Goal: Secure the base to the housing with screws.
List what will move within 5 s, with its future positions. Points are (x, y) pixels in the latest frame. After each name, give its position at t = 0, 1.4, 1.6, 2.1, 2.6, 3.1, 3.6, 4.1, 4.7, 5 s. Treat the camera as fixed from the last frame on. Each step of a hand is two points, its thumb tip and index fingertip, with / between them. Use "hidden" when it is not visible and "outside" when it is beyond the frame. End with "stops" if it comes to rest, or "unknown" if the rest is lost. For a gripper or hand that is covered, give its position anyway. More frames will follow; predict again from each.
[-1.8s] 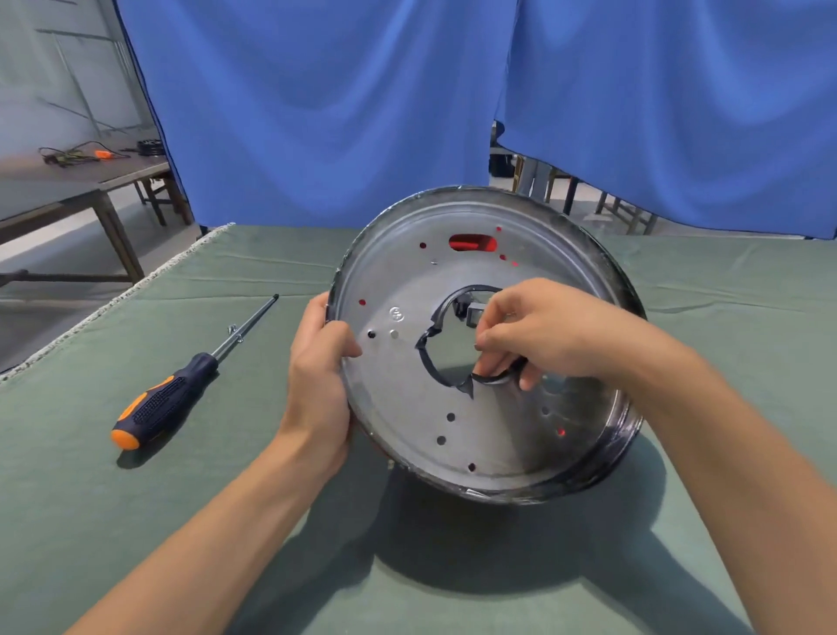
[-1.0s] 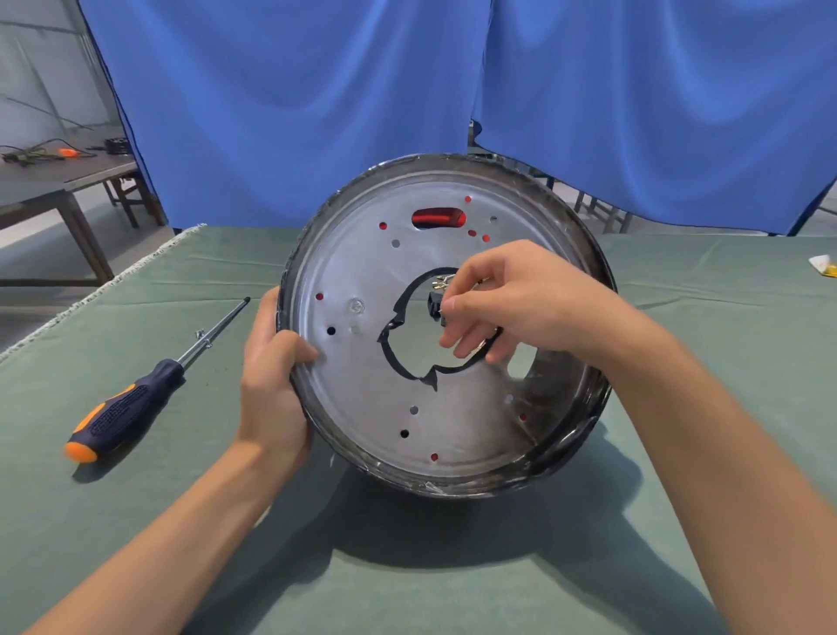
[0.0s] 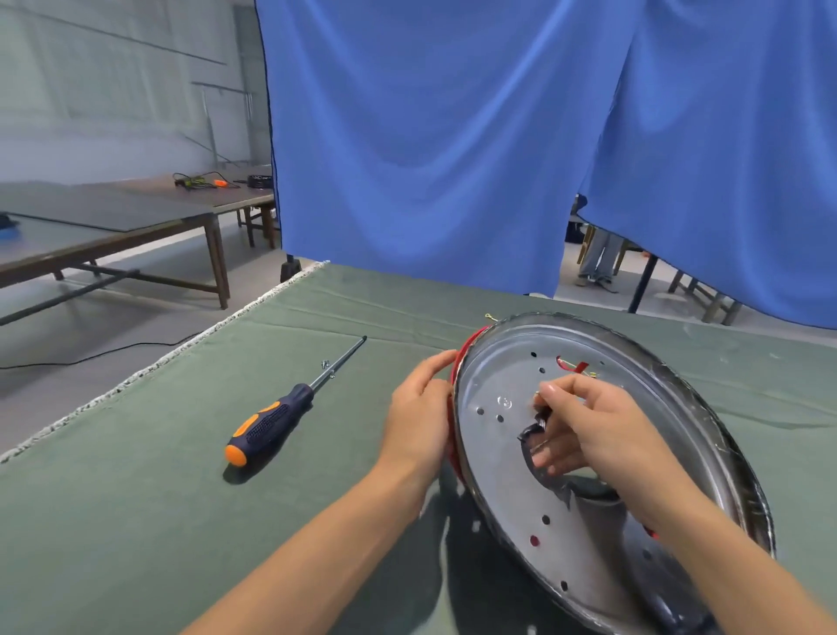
round perforated metal housing: (604, 465) (607, 427) (603, 427) (591, 404) (597, 412) (591, 415) (599, 410) (594, 412) stops
red plastic base: (456, 406) (496, 505) (496, 505) (483, 493) (469, 497) (463, 498) (469, 498) (465, 501) stops
left hand: (444, 386)/(472, 352) (406, 361)/(425, 369) (418, 384)/(427, 401) (435, 332)/(489, 343) (476, 440)/(469, 323) (471, 426)/(474, 342) (496, 404)/(472, 340) (465, 421)/(484, 349) (471, 422)/(484, 348) (473, 422)/(491, 362)
right hand: (541, 385)/(536, 412) (503, 378)/(514, 411) (498, 380)/(504, 410) (489, 362)/(495, 385) (494, 369)/(502, 389) (496, 366)/(501, 385) (506, 363)/(507, 379) (501, 363)/(505, 382) stops

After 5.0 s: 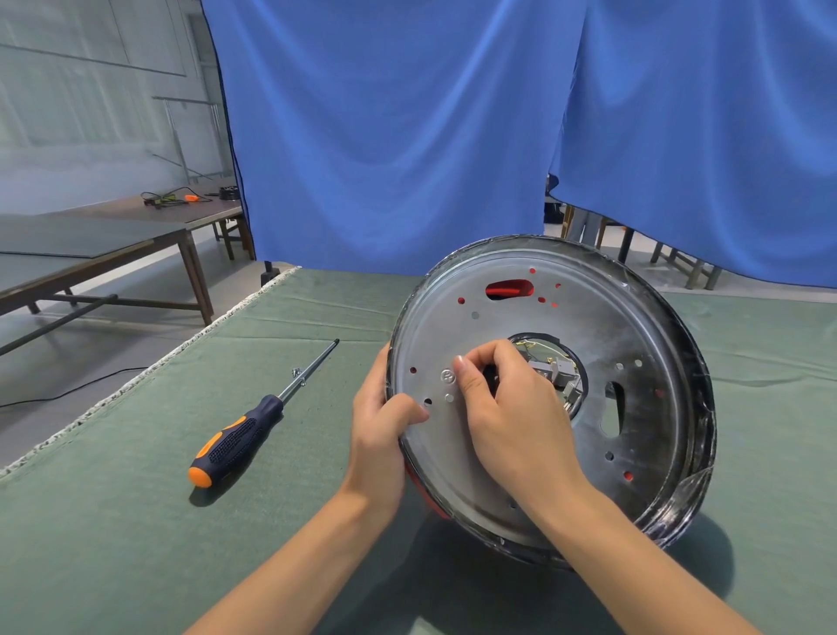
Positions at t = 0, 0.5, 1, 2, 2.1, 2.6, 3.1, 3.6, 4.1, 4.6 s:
round perforated metal housing: (552, 399) (546, 401) (549, 401) (548, 396) (552, 398) (548, 400) (555, 403) (548, 401) (542, 392) (519, 388)
red plastic base: (425, 498) (429, 501) (431, 503) (437, 508) (441, 510) (442, 510) (447, 513) (446, 513) (450, 514) (443, 503)
small silver screw: hidden hidden (445, 372) hidden hidden hidden hidden (423, 369) (425, 362) hidden
left hand: (432, 416)/(446, 354) (418, 418)/(433, 343) (421, 418)/(436, 345) (427, 416)/(437, 343) (431, 416)/(440, 347) (434, 406)/(434, 336) (433, 417)/(431, 327) (439, 412)/(430, 319) (445, 412)/(422, 310) (447, 400)/(411, 299)
right hand: (456, 356)/(461, 377) (463, 356)/(478, 380) (446, 377)/(436, 374) (422, 385)/(413, 386) (420, 385)/(409, 387) (422, 375)/(417, 379) (426, 368)/(425, 378) (422, 369)/(427, 384) (423, 365)/(423, 385) (416, 357)/(415, 374)

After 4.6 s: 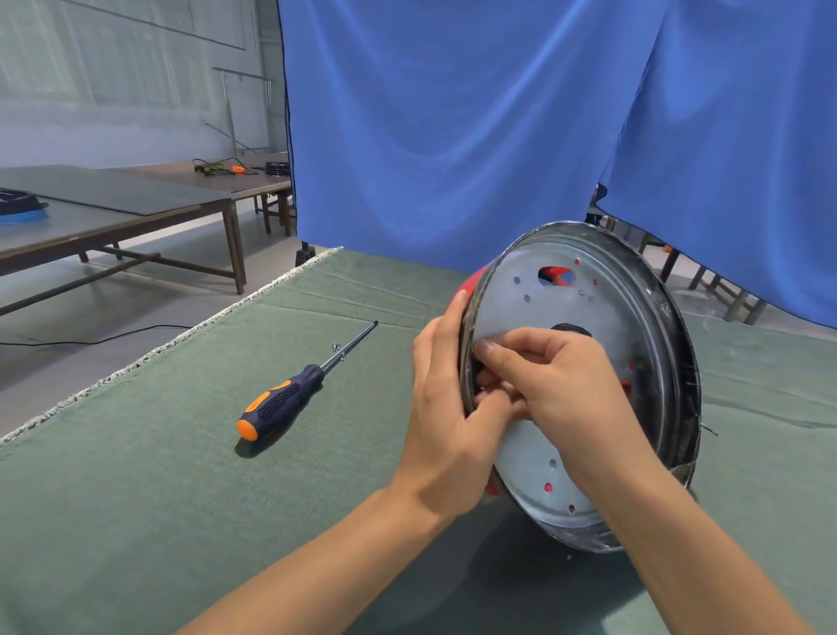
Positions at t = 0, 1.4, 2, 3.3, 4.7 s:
round perforated metal housing: (581, 386) (562, 410) (554, 432) (549, 440) (549, 440)
red plastic base: (493, 486) (519, 510) (522, 537) stops
black and orange screwdriver: (299, 388) (299, 388) (299, 388) (341, 335) (619, 181)
left hand: (500, 390)/(476, 288) (439, 378)/(446, 374) (412, 396)/(425, 422) (353, 318)/(349, 337) (446, 347)/(442, 325)
right hand: (472, 344)/(472, 360) (441, 382)/(441, 393) (429, 402)/(431, 421) (418, 340)/(422, 357) (602, 145)/(599, 180)

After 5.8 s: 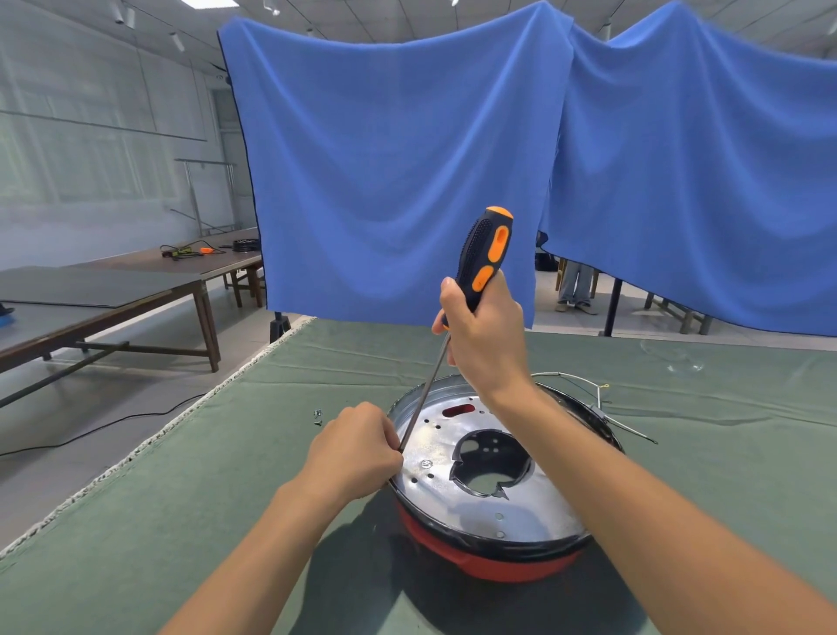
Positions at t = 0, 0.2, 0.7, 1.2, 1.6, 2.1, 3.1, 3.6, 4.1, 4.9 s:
black and orange screwdriver: (466, 299) (450, 298) (410, 293) (411, 298) (405, 298) (406, 300) (395, 305) (399, 309) stops
left hand: (380, 457)/(395, 464) (378, 457)/(393, 464) (401, 451)/(392, 463) (391, 451)/(389, 461) (396, 437)/(398, 414) (382, 442)/(403, 419) (381, 444)/(399, 406) stops
right hand: (446, 278)/(458, 293) (428, 277)/(445, 292) (375, 287)/(417, 282) (386, 274)/(408, 284) (385, 255)/(403, 282) (376, 250)/(416, 203) (371, 217)/(410, 219) (375, 229)/(412, 244) (396, 246)/(407, 252) (398, 251)/(415, 267)

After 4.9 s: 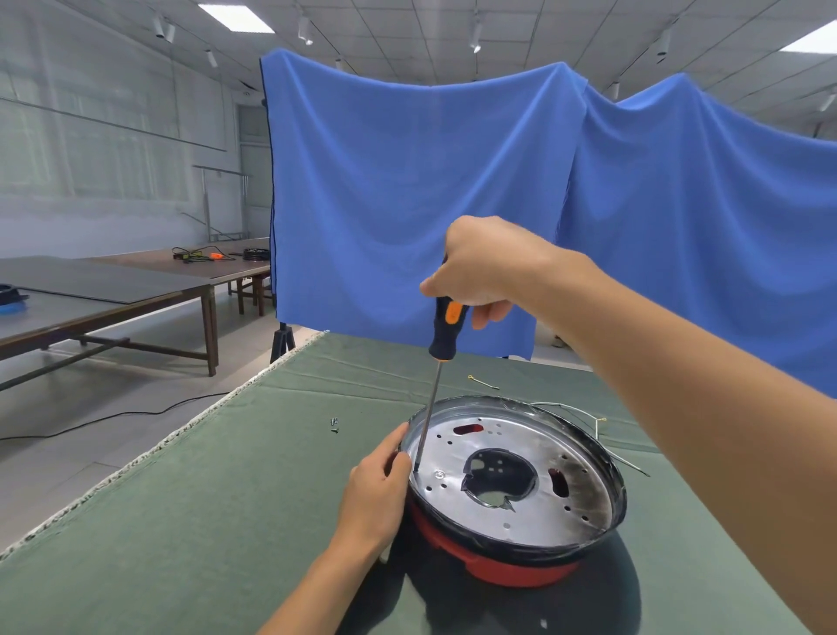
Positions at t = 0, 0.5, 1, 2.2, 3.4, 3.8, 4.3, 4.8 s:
right hand: (442, 281)/(456, 295) (437, 288)/(459, 296) (434, 272)/(465, 284) (446, 283)/(460, 288) (459, 272)/(476, 281) (437, 272)/(472, 287) (427, 289)/(447, 301) (444, 292)/(464, 287)

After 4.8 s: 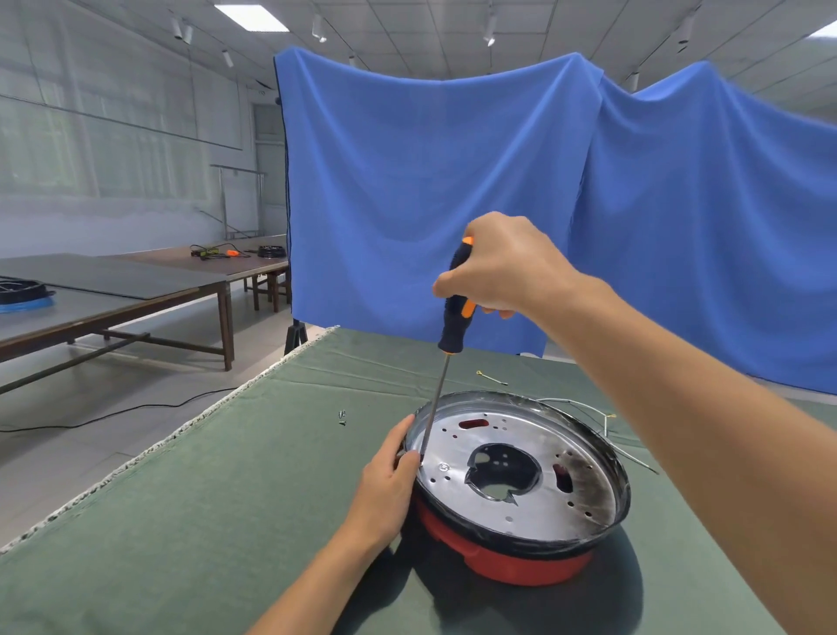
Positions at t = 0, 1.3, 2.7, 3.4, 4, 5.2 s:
round perforated metal housing: (517, 474) (517, 474) (517, 474) (517, 474) (517, 474) (521, 519)
red plastic base: (507, 564) (507, 564) (507, 564) (507, 564) (507, 564) (453, 607)
black and orange screwdriver: (455, 322) (446, 442) (507, 374) (531, 372) (541, 377) (536, 410)
left hand: (410, 449)/(418, 411) (344, 419)/(336, 413) (466, 386)/(465, 370) (492, 392)/(491, 389) (428, 371)/(443, 370) (430, 446)/(428, 455)
right hand: (447, 284)/(467, 280) (445, 464)/(470, 458) (473, 386)/(476, 400) (496, 384)/(505, 389) (513, 389)/(513, 396) (510, 429)/(517, 438)

